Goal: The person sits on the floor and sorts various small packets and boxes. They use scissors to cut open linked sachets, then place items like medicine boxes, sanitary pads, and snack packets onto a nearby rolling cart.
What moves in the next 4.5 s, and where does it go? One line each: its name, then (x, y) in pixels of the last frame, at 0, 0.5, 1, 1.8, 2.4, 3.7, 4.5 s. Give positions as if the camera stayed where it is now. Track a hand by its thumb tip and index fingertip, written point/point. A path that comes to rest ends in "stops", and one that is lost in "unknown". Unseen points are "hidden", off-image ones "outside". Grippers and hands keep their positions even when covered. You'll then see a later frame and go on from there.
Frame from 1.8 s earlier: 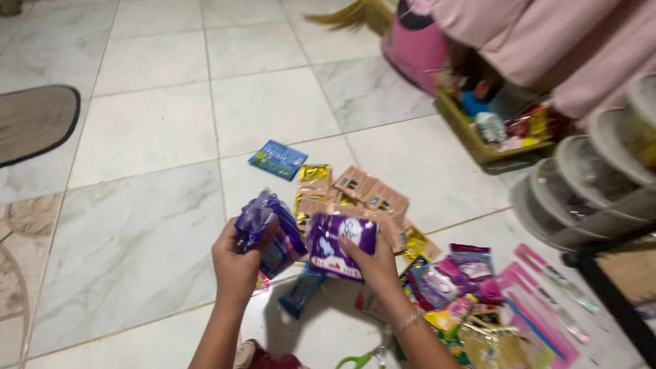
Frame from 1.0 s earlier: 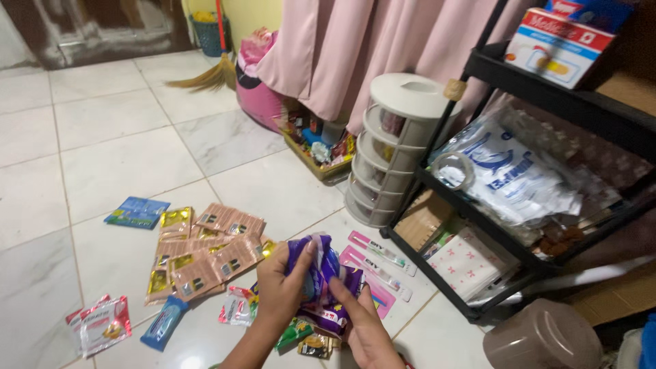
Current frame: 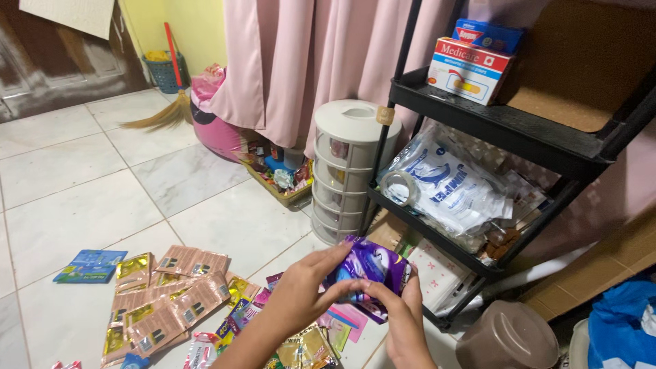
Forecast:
small blue-purple sanitary pad packets: (359, 266) (369, 215) (429, 51) (441, 75) (436, 81) (416, 91) hidden
purple Sisters sanitary pad pack: (383, 283) (402, 218) (471, 75) (456, 74) (451, 73) (451, 73) hidden
left hand: (355, 287)/(347, 246) (370, 241)/(366, 193) (421, 82)/(421, 39) (418, 63)/(436, 36) (405, 98)/(409, 97) (320, 158)/(329, 155) outside
right hand: (368, 282)/(386, 260) (402, 222)/(401, 207) (482, 72)/(498, 54) (478, 83)/(498, 71) (444, 95)/(455, 68) (483, 81)/(480, 65) (260, 347)/(260, 339)

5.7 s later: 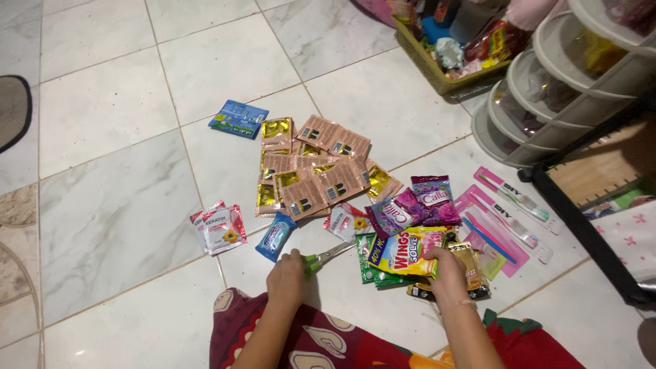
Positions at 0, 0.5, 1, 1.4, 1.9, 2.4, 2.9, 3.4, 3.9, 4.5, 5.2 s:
green-handled scissors: (318, 259) (310, 270) stops
yellow Wings Solve detergent packet: (408, 252) (432, 233) (413, 248) (463, 220) (431, 180) (348, 178) (336, 179) (349, 176) (376, 164) (369, 168) (371, 167)
purple-pink Calla sachet: (397, 214) (397, 214) (397, 214) (397, 214) (397, 214) (401, 207) (401, 210) (402, 197) (373, 184) (355, 185) (357, 185)
purple-pink Calla sachet: (436, 199) (436, 199) (436, 199) (436, 199) (436, 199) (436, 199) (436, 199) (436, 199) (436, 199) (426, 200) (434, 171)
left hand: (304, 271)/(296, 262) (370, 264)/(362, 253) (393, 225)/(397, 221) (448, 242)/(445, 233) (421, 201)/(417, 199) (340, 189)/(342, 189) (326, 184)/(330, 193) (333, 183)/(350, 188) (342, 189)/(367, 183) (361, 192)/(355, 186) (336, 181)/(353, 185)
right hand: (428, 252)/(430, 247) (457, 260)/(463, 232) (446, 274)/(448, 264) (483, 263)/(483, 242) (497, 222)/(478, 215) (416, 210)/(424, 196) (410, 212)/(423, 194) (431, 195)/(429, 185) (389, 206)/(398, 201) (431, 199)/(454, 199) (448, 187)/(452, 190)

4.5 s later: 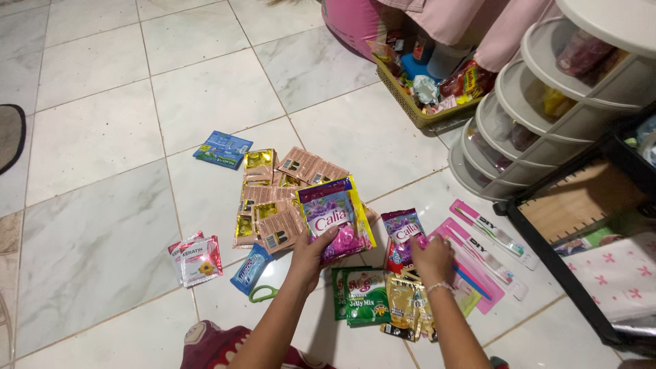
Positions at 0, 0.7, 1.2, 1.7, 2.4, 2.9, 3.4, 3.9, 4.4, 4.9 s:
yellow Wings Solve detergent packet: (343, 205) (346, 203) (382, 208) (420, 220) outside hidden hidden hidden hidden hidden
purple-pink Calla sachet: (332, 219) (335, 219) (360, 210) (391, 221) outside hidden hidden hidden hidden hidden
purple-pink Calla sachet: (405, 234) (408, 208) (358, 233) (383, 240) (642, 220) hidden outside outside outside outside
left hand: (333, 229)/(330, 222) (311, 217)/(329, 220) (322, 221)/(359, 222) (391, 247)/(388, 234) outside/(643, 221) unknown
right hand: (409, 233)/(432, 234) (420, 226)/(424, 228) (373, 251)/(379, 252) (408, 258)/(458, 244) outside unknown

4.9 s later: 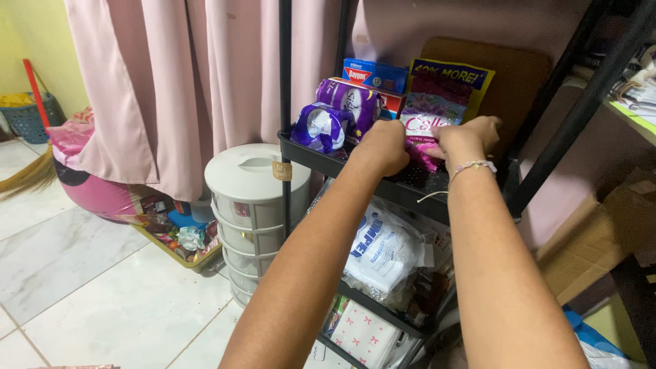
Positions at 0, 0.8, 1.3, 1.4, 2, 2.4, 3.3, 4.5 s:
purple-pink Calla sachet: (426, 129) (426, 124) (426, 126) (428, 123) (427, 130) (426, 126) (408, 148) hidden
left hand: (402, 155)/(396, 142) (407, 158)/(402, 146) (409, 155)/(404, 142) (411, 154)/(405, 141) (412, 155)/(412, 145) (406, 160)/(408, 151) (239, 264)/(247, 256) outside
right hand: (436, 126)/(473, 126) (446, 102)/(463, 119) (439, 114)/(467, 119) (447, 111)/(475, 118) (470, 108)/(481, 109) (436, 129)/(441, 127) (441, 142)/(456, 116) outside

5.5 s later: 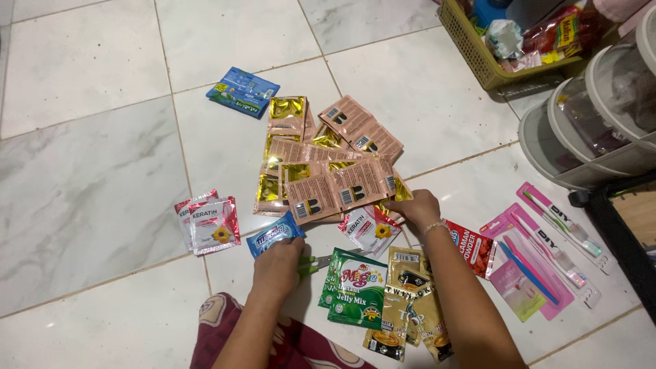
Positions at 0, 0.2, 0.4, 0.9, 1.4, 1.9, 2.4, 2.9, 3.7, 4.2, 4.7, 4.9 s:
green-handled scissors: (313, 263) (313, 265) (315, 266) (304, 258) (362, 305) (384, 315) (366, 292) (388, 310) (384, 307) stops
strip of peach and gold sachets: (377, 159) (373, 160) (395, 118) (486, 232) (417, 244) (417, 243) (454, 247) (456, 259) (449, 256) stops
left hand: (294, 265)/(300, 251) (299, 266)/(303, 255) (301, 281)/(303, 263) (304, 286)/(291, 250) (356, 320)/(369, 304) (382, 331)/(396, 314) (361, 319)/(366, 294) (381, 326)/(383, 307) (375, 320)/(382, 302) (379, 321)/(382, 304) (374, 316)/(379, 296) (371, 319)/(376, 308)
right hand: (385, 205)/(402, 203) (389, 185)/(392, 186) (404, 106)/(408, 94) (568, 271)/(570, 241) (455, 327)/(456, 322) (453, 306)/(452, 284) (491, 301)/(487, 256) (489, 319)/(478, 260) (485, 320)/(474, 261) stops

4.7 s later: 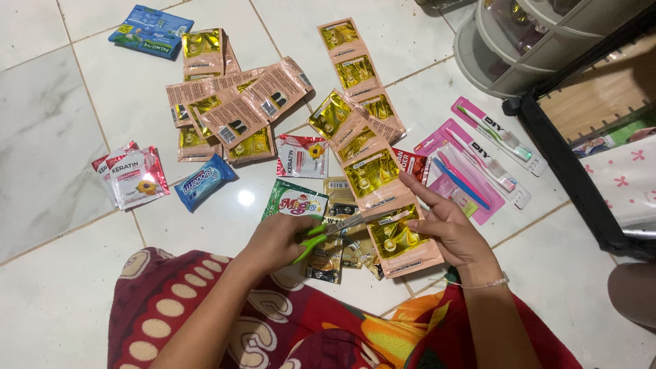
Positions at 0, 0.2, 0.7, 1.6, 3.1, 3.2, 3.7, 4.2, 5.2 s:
green-handled scissors: (323, 234) (322, 235) (320, 239) (326, 240) (328, 243) (331, 243) (316, 241) (312, 211) (309, 215)
strip of peach and gold sachets: (369, 170) (369, 171) (369, 172) (365, 178) (360, 175) (360, 174) (362, 146) (363, 147) (363, 181)
single peach and gold sachet: hidden hidden hidden hidden hidden hidden (398, 262) (378, 280) (378, 280)
left hand: (314, 242)/(319, 224) (312, 246)/(316, 235) (316, 250)/(317, 246) (317, 248)/(323, 239) (329, 265)/(328, 247) (331, 263)/(331, 247) (313, 261)/(308, 249) (316, 231)/(309, 221) (301, 237)/(301, 216)
right hand: (410, 227)/(401, 177) (408, 227)/(403, 175) (408, 229)/(408, 169) (398, 240)/(403, 174) (400, 229)/(395, 228) (397, 231)/(392, 232) (397, 229)/(394, 228) (396, 206)/(431, 182) (387, 216)/(388, 191)

